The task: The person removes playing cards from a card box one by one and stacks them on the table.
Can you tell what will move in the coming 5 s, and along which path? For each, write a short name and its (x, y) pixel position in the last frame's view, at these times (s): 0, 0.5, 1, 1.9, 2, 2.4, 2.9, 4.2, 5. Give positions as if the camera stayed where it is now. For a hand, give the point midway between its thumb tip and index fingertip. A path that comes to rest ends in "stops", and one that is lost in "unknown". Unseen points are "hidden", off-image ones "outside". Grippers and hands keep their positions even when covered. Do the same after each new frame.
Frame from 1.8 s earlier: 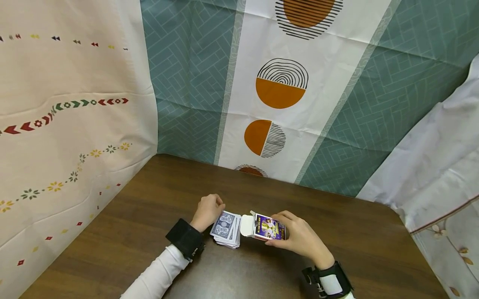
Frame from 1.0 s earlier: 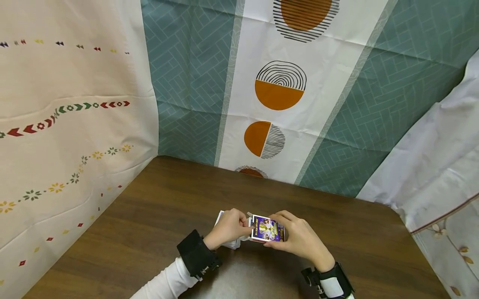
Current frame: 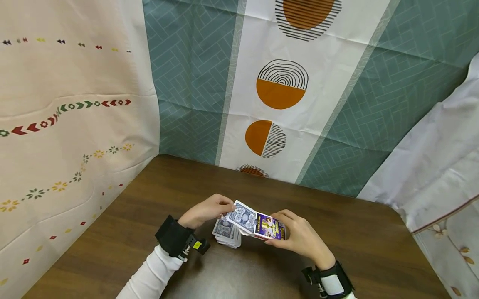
blue-backed playing card: (242, 217) (235, 211) (224, 220) (228, 228) (228, 228) (228, 228) (228, 228) (228, 228) hidden
blue-backed playing card: hidden hidden hidden hidden hidden hidden hidden (248, 223) (224, 217)
left hand: (232, 212) (225, 203) (224, 207) (231, 207) (236, 208) (249, 227) (247, 235) (240, 222) (221, 205)

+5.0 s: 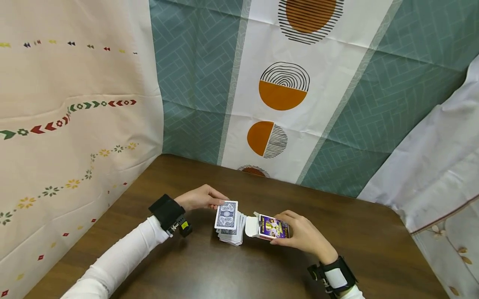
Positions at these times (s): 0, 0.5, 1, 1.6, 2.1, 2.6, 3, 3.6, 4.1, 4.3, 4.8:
blue-backed playing card: (227, 214) (230, 220) (230, 226) (230, 226) (230, 226) (230, 226) (230, 226) (230, 226) hidden hidden hidden
blue-backed playing card: hidden hidden hidden hidden hidden (253, 224) (242, 218) (233, 209) (229, 218) stops
left hand: (223, 203) (224, 209) (226, 206) (250, 224) (248, 227) (248, 227) (234, 217) (226, 202) (224, 208) (223, 208) (224, 212)

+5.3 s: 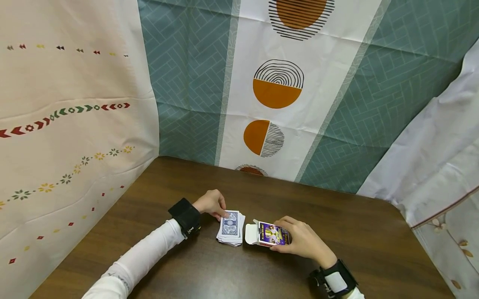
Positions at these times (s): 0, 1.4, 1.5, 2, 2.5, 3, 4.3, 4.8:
blue-backed playing card: hidden hidden hidden (254, 228) (244, 219) (229, 216) (233, 223) (233, 223)
left hand: (224, 215) (250, 232) (250, 232) (247, 230) (233, 216) (229, 205) (230, 213) (230, 214)

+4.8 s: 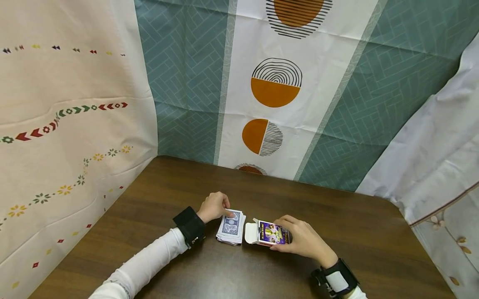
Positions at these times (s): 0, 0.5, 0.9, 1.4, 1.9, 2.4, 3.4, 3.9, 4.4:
blue-backed playing card: hidden hidden hidden hidden (255, 229) (242, 221) (228, 219) stops
left hand: (229, 213) (230, 214) (244, 224) (250, 235) (249, 233) (232, 222) (222, 207) (225, 211) (224, 212)

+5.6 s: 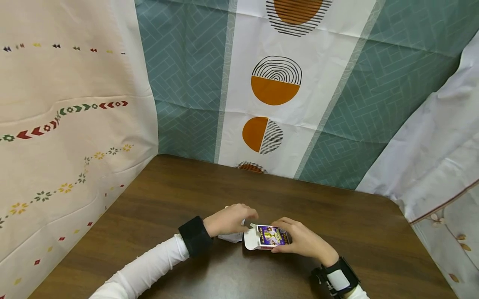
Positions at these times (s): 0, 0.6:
left hand: (251, 226) (264, 233)

